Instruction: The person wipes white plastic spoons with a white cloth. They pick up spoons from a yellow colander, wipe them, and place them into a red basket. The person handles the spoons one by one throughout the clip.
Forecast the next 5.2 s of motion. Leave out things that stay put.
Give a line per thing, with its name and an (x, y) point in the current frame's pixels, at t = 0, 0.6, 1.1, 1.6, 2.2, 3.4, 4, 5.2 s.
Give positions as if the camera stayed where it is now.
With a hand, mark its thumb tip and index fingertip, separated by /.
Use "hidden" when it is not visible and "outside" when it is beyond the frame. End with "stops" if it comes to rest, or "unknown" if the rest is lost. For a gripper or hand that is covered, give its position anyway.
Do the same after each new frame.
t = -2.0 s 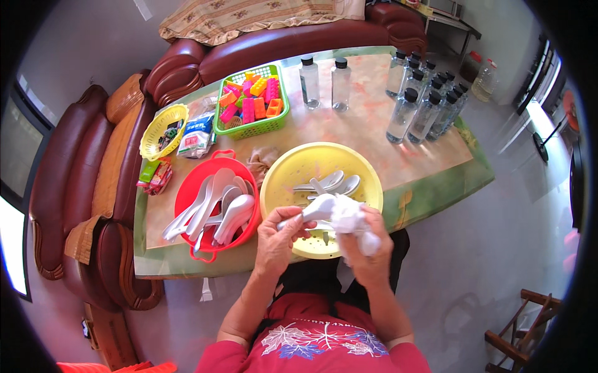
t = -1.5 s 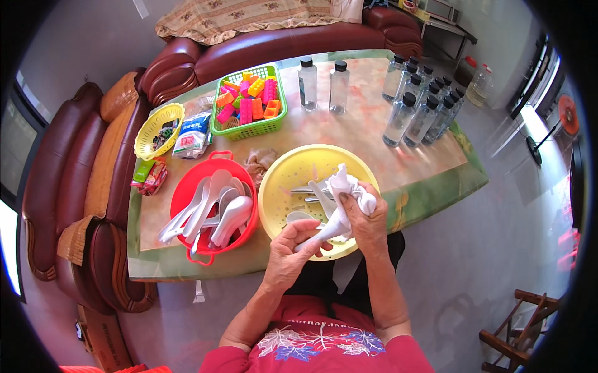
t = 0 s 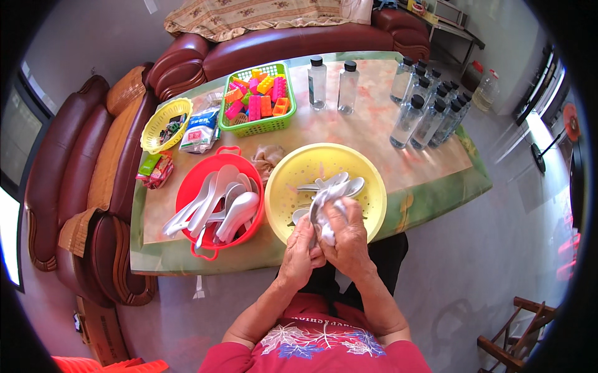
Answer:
white cloth: (329, 207) (333, 205) (320, 231) (320, 222) (351, 220) (320, 238) (326, 221) (327, 233)
white plastic spoon: (315, 216) (320, 226) (315, 243) (317, 211) (319, 220) (317, 212) (319, 241) (323, 219)
left hand: (309, 223)/(321, 214) (312, 225)/(330, 230) (309, 227)/(324, 236) (295, 215)/(321, 208) (307, 218)/(322, 220) (302, 216)/(319, 212) (313, 223)/(325, 231) (309, 222)/(327, 225)
right hand: (323, 231)/(328, 203) (330, 214)/(331, 199) (325, 238)/(322, 221) (321, 229)/(321, 210) (344, 226)/(348, 211) (318, 248)/(317, 225) (330, 239)/(332, 220) (328, 237)/(327, 219)

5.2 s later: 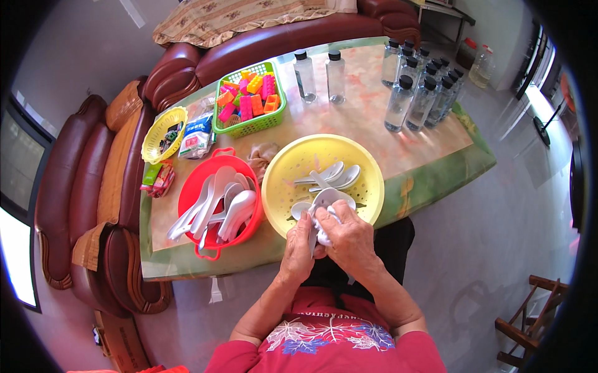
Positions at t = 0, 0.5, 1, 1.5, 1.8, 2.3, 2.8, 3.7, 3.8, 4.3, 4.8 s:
white cloth: (323, 225) (326, 224) (338, 253) (335, 208) (351, 205) (344, 200) (333, 213) (336, 235) (336, 237) (342, 256) (332, 261)
white plastic spoon: (320, 211) (319, 210) (310, 210) (319, 217) (329, 210) (324, 211) (316, 209) (314, 212) (313, 211) (313, 220) (280, 215)
left hand: (305, 215)/(324, 217) (302, 211)/(323, 208) (297, 211)/(317, 214) (324, 226)/(325, 224) (332, 224)/(331, 225) (326, 222)/(326, 226) (313, 213)/(307, 201) (301, 214)/(302, 209) (300, 214)/(301, 208) (293, 208)/(293, 205) (282, 213)/(292, 210)
right hand: (326, 229)/(322, 211) (327, 238)/(322, 216) (332, 259)/(328, 245) (327, 214)/(329, 199) (339, 206)/(343, 201) (332, 205)/(332, 195) (330, 217)/(332, 202) (328, 238)/(331, 234) (329, 240)/(332, 236) (335, 255)/(333, 253) (323, 263)/(320, 261)

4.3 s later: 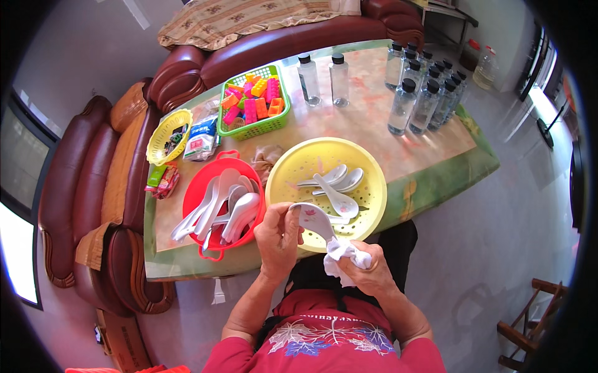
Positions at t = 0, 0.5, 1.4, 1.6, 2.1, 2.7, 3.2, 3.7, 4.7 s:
white cloth: (344, 258) (334, 263) (349, 267) (349, 267) (360, 265) (374, 250) (333, 200) (359, 180) (347, 174)
white plastic spoon: (316, 222) (283, 217) (189, 220) hidden hidden hidden hidden hidden hidden
white plastic spoon: (337, 198) (337, 198) (337, 198) (337, 198) (335, 200) (338, 194) (324, 215) (336, 197) (326, 187)
left hand: (296, 210)/(296, 207) (285, 215)/(295, 212) (219, 206)/(208, 195) (248, 198)/(243, 189) (312, 191)/(318, 181) (324, 209)/(325, 206) (327, 224)/(335, 214) (319, 224)/(329, 210) (320, 202)/(326, 187)
right hand: (337, 257)/(335, 255) (325, 265)/(322, 262) (342, 262)/(337, 263) (343, 263)/(337, 262) (355, 262)/(348, 259) (371, 246)/(368, 237) (335, 207)/(342, 193) (351, 178)/(352, 169) (346, 172)/(354, 160)

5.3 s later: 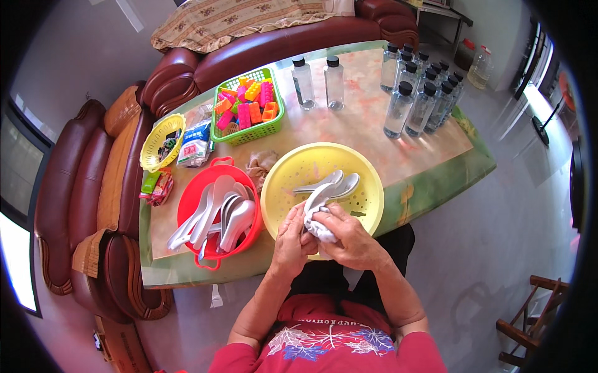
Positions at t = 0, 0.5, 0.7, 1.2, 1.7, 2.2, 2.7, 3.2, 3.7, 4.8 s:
white cloth: (319, 222) (335, 191) (321, 210) (333, 201) (318, 219) (318, 202) (336, 198) (318, 210) (320, 248) (326, 244)
white plastic spoon: (316, 200) (318, 224) (314, 225) (322, 224) (322, 203) (310, 227) (315, 221) (314, 228) (310, 204) (315, 208)
left hand: (302, 211)/(314, 201) (308, 214)/(325, 214) (304, 211)/(318, 209) (313, 213)/(326, 213) (302, 214)/(323, 213) (299, 209)/(318, 203) (304, 213)/(320, 213) (299, 212)/(314, 203) stops
right hand: (324, 240)/(313, 215) (325, 207)/(336, 180) (323, 232)/(325, 195) (330, 211)/(343, 189) (319, 225)/(323, 201) (317, 216)/(330, 191) (337, 212)/(337, 191) (319, 224)/(324, 203) (326, 258)/(316, 234) (330, 259)/(324, 238)

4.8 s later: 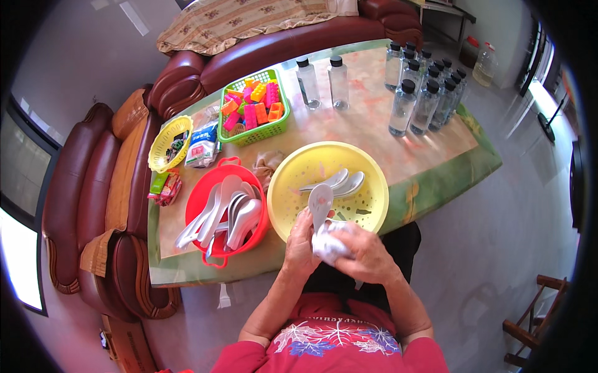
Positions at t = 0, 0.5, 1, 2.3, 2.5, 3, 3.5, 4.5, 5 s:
white cloth: (331, 242) (337, 242) (335, 209) (347, 204) (356, 214) (398, 186) (358, 196) (323, 237) (321, 210)
white plastic spoon: (320, 207) (314, 211) (324, 227) (331, 226) (334, 223) (332, 211) (337, 214) (321, 209) (316, 228)
left hand: (306, 213)/(320, 203) (305, 211)/(319, 207) (327, 227)/(337, 223) (334, 234)/(324, 216) (334, 236)/(323, 219) (339, 230)/(330, 218) (333, 233)/(329, 211) (302, 213)/(326, 207) (300, 211)/(324, 201)
right hand: (335, 257)/(328, 236) (338, 257)/(334, 233) (333, 218)/(329, 199) (343, 206)/(346, 195) (350, 218)/(353, 206) (395, 184)/(393, 178) (352, 196)/(351, 186) (331, 247)/(322, 223) (321, 237)/(321, 209)

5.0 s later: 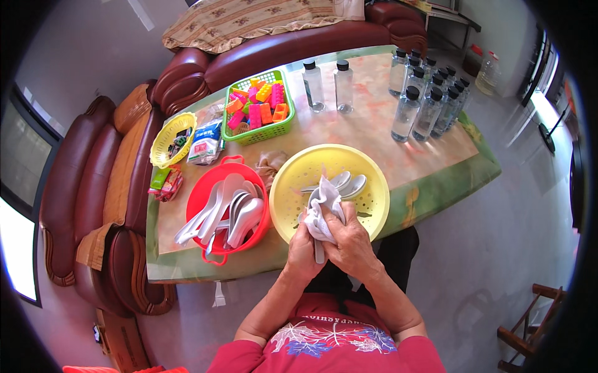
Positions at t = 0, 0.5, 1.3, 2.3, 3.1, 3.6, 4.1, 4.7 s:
white cloth: (323, 211) (342, 223) (320, 237) (319, 261) (350, 271) (386, 259) (384, 256) (323, 207)
white plastic spoon: (318, 228) (314, 222) (313, 212) (312, 215) (225, 203) hidden hidden hidden
white plastic spoon: (308, 219) (308, 219) (308, 219) (308, 219) (308, 219) (333, 225) (319, 197) (305, 222)
left hand: (302, 211)/(326, 202) (300, 212)/(323, 202) (296, 216)/(318, 208) (298, 215)/(314, 207) (234, 208)/(222, 196) (336, 228)/(337, 210) (315, 200)/(313, 194) (308, 224)/(309, 215)
right hand: (322, 237)/(323, 210) (341, 223)/(342, 208) (314, 248)/(318, 220) (319, 275)/(315, 257) (343, 284)/(340, 266) (384, 270)/(383, 248) (383, 265)/(381, 245) (322, 223)/(330, 200)

